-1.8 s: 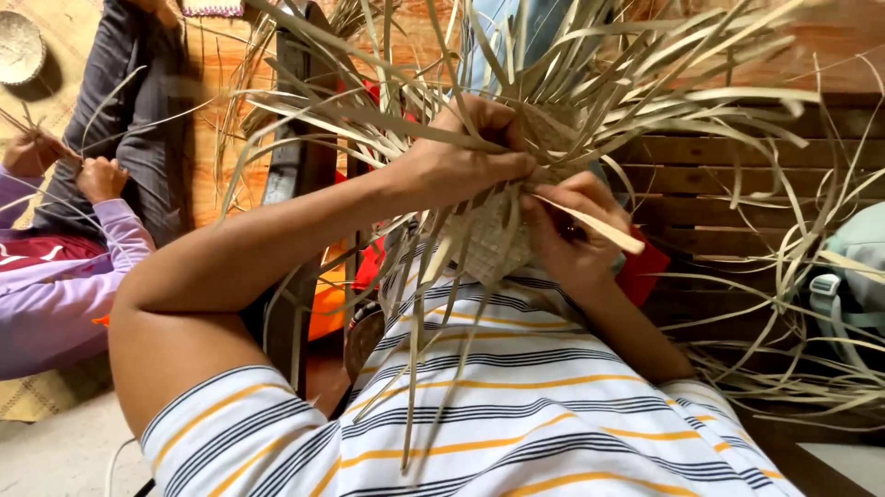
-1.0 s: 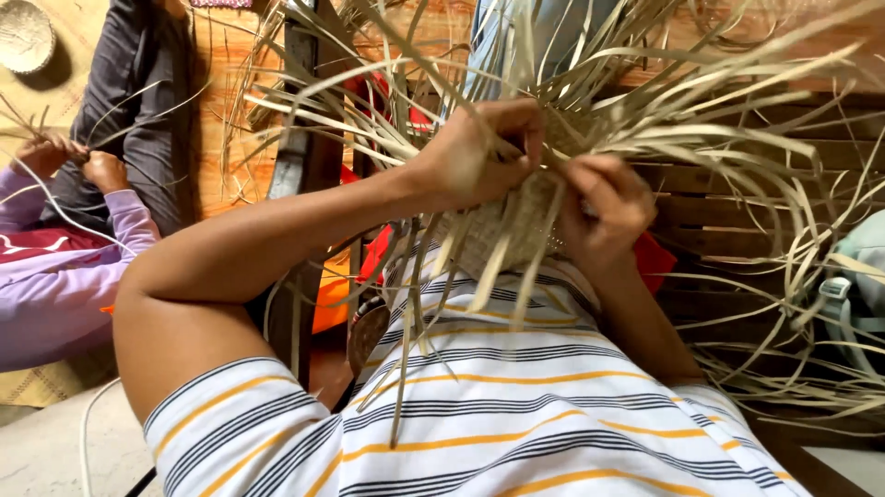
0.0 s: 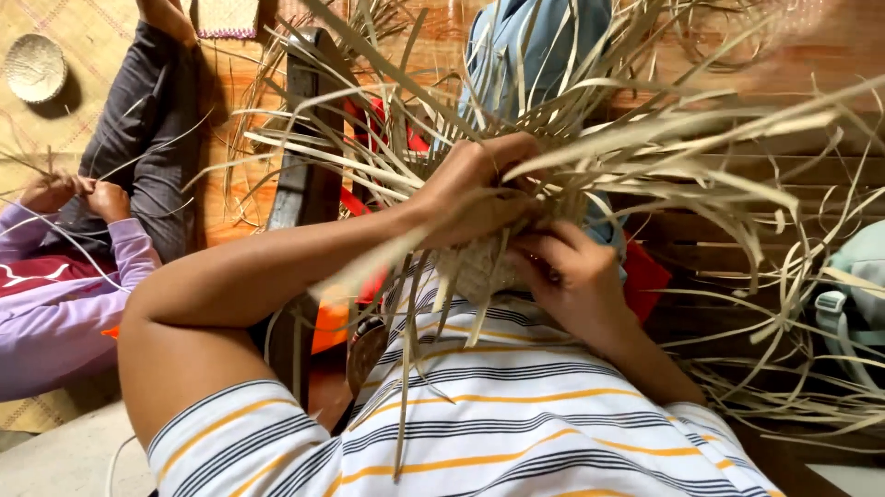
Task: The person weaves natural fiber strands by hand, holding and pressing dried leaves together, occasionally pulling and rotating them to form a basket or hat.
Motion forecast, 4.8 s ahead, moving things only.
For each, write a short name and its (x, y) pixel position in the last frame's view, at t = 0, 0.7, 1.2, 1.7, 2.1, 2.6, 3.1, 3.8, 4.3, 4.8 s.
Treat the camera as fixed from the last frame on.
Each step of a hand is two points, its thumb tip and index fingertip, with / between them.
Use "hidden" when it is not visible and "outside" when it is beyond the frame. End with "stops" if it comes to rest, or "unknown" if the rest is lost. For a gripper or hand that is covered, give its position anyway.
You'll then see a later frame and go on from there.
partly woven basket with loose dried leaf strands: (514, 204) (518, 205) (519, 210) (521, 206) (509, 201) (516, 200) (505, 194) (519, 200) (523, 200) (533, 205)
left hand: (535, 204)/(543, 175) (539, 205)/(540, 192) (529, 206)/(522, 201) (514, 191)/(521, 188) (515, 190)/(516, 181) (527, 187)/(526, 185) (526, 174)/(520, 174) (526, 188)/(544, 178) (527, 189)/(530, 161) (532, 190)/(547, 186)
right hand: (510, 255)/(521, 251) (570, 243)/(557, 201) (552, 218)/(550, 201) (495, 218)/(506, 199) (662, 210)/(716, 158) (538, 157)/(544, 154) (523, 208)/(517, 207) (557, 164)/(555, 164) (576, 206)/(581, 197) (542, 212)/(549, 204)

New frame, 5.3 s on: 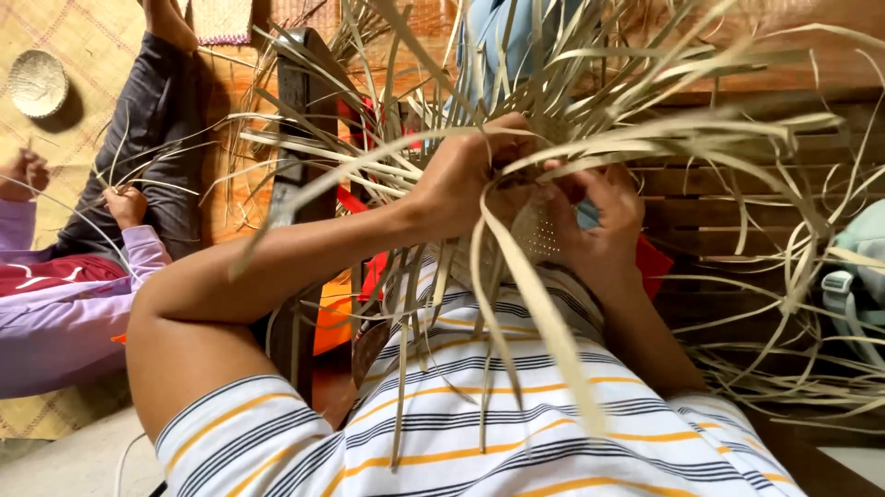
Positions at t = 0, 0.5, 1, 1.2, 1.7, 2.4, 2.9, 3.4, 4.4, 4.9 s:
partly woven basket with loose dried leaf strands: (526, 193) (519, 187) (519, 188) (519, 189) (509, 183) (512, 193) (505, 190) (497, 191) (522, 192) (527, 187)
left hand: (526, 181)/(537, 163) (522, 183)/(538, 174) (522, 183)/(530, 176) (526, 183)/(534, 177) (538, 169)/(533, 163) (516, 181)/(522, 153) (503, 113)/(525, 106) (413, 26)/(409, 52) (540, 204)/(538, 205) (529, 180)/(539, 172)
right hand: (542, 196)/(549, 174) (551, 176)/(559, 180) (548, 177)/(553, 157) (548, 164)/(554, 140) (523, 207)/(523, 204) (554, 187)/(546, 175) (515, 201)/(525, 175) (522, 192)/(563, 185) (563, 177)/(570, 176) (559, 190)/(573, 170)

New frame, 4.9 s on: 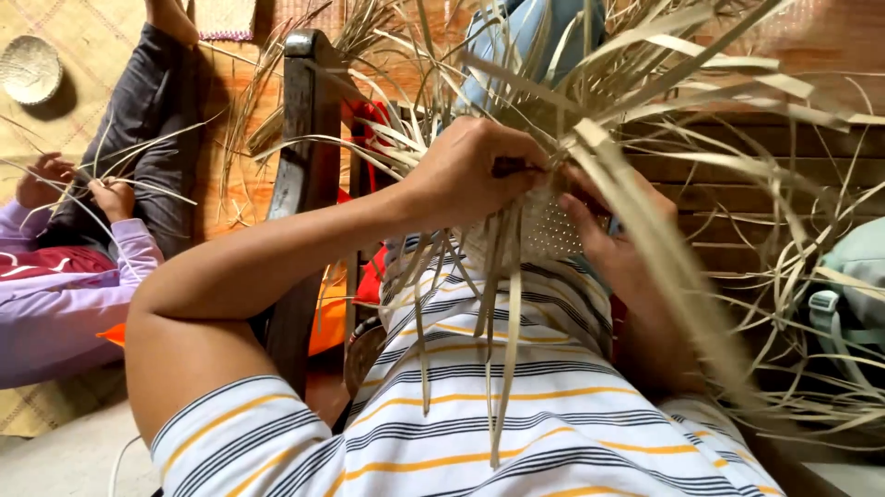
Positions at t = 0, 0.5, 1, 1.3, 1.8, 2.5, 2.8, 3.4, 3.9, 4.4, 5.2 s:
partly woven basket with loose dried leaf strands: (534, 188) (534, 187) (539, 183) (539, 183) (529, 176) (540, 177) (542, 179) (543, 183) (541, 185) (541, 191) (552, 190)
left hand: (536, 181)/(546, 174) (536, 179)/(549, 173) (537, 166)/(544, 164) (546, 185)/(549, 163) (547, 174)/(543, 171) (531, 162)/(537, 172) (542, 171)/(538, 170) (544, 164)/(534, 168) (535, 176)/(554, 132) (540, 175)/(547, 154) (540, 187)/(562, 158)
right hand: (566, 192)/(580, 173) (540, 181)/(560, 170) (540, 208)/(547, 205) (525, 224)/(528, 224) (551, 186)/(563, 189) (496, 207)/(478, 163) (565, 178)/(573, 152) (560, 178)/(566, 166) (541, 219)/(562, 170) (566, 173)/(570, 158) (555, 168)/(610, 97)

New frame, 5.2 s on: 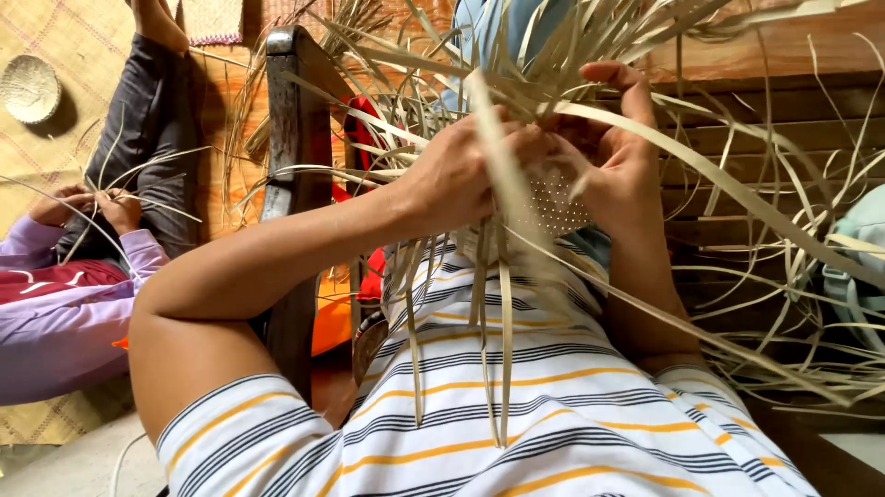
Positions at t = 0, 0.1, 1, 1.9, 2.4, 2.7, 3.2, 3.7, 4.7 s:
left hand: (524, 169)/(544, 137) (527, 153)/(528, 159) (517, 158)/(529, 138) (524, 162)/(540, 138) (499, 154)/(524, 141) (511, 165)/(521, 154) (520, 159)/(519, 147) (519, 161)/(503, 136) (537, 179)/(533, 142)
right hand: (538, 148)/(590, 70) (572, 129)/(600, 69) (566, 243)/(577, 188) (531, 169)/(544, 140) (529, 155)/(525, 129) (541, 143)/(546, 131) (524, 192)/(524, 180) (514, 215)/(530, 162) (692, 189)/(750, 126)

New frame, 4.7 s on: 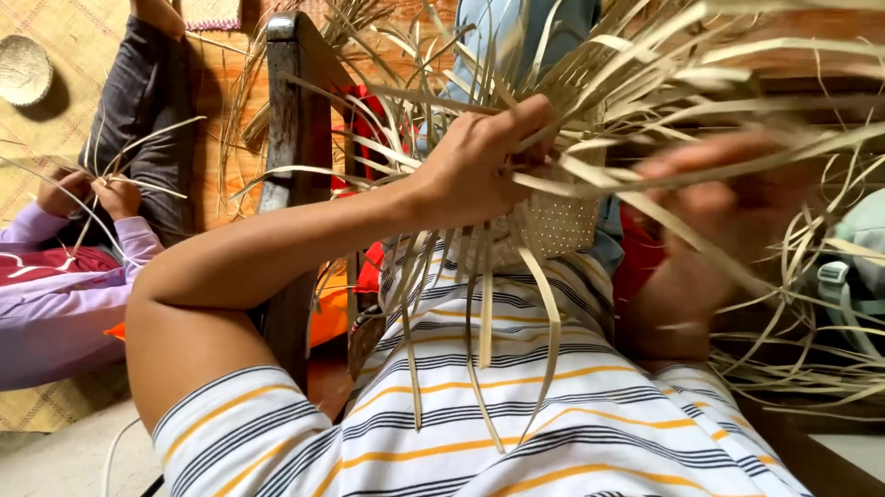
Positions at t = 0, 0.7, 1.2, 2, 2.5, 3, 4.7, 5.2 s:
left hand: (550, 181)/(548, 144) (536, 165)/(549, 162) (542, 169)/(553, 157) (549, 163)/(551, 158) (546, 171)/(531, 172) (548, 161)/(537, 158) (533, 167)/(550, 127) (532, 145)/(521, 147)
right hand: (706, 195)/(770, 133) (575, 179)/(628, 160) (526, 232)/(533, 227) (548, 160)/(554, 137) (549, 186)/(553, 173) (557, 147)/(565, 125) (554, 204)/(551, 194) (538, 274)/(530, 271)

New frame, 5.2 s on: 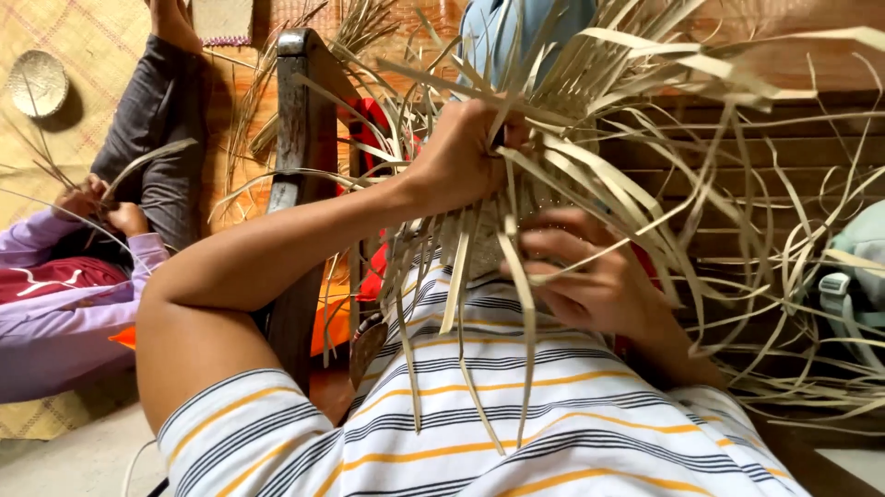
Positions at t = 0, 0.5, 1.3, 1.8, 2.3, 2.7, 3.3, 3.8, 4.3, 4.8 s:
partly woven basket with loose dried leaf strands: (523, 179) (503, 177) (527, 182) (529, 183) (531, 184) (530, 183) (529, 182) (524, 181) (523, 182) (538, 193)
left hand: (524, 150)/(514, 152) (521, 151)/(524, 117) (523, 163)/(535, 137) (528, 159)/(529, 112) (552, 164)/(545, 158) (535, 170)/(544, 159) (548, 174)/(547, 162) (537, 159)/(520, 167) (523, 154)/(524, 130) (537, 125)/(533, 142)
right hand: (530, 275)/(522, 272) (549, 236)/(543, 205) (558, 169)/(594, 144) (542, 190)/(548, 181) (565, 182)/(573, 151) (547, 190)/(552, 172) (549, 207)/(613, 168) (580, 213)/(575, 142) (532, 193)/(538, 189) (556, 185)/(556, 172)

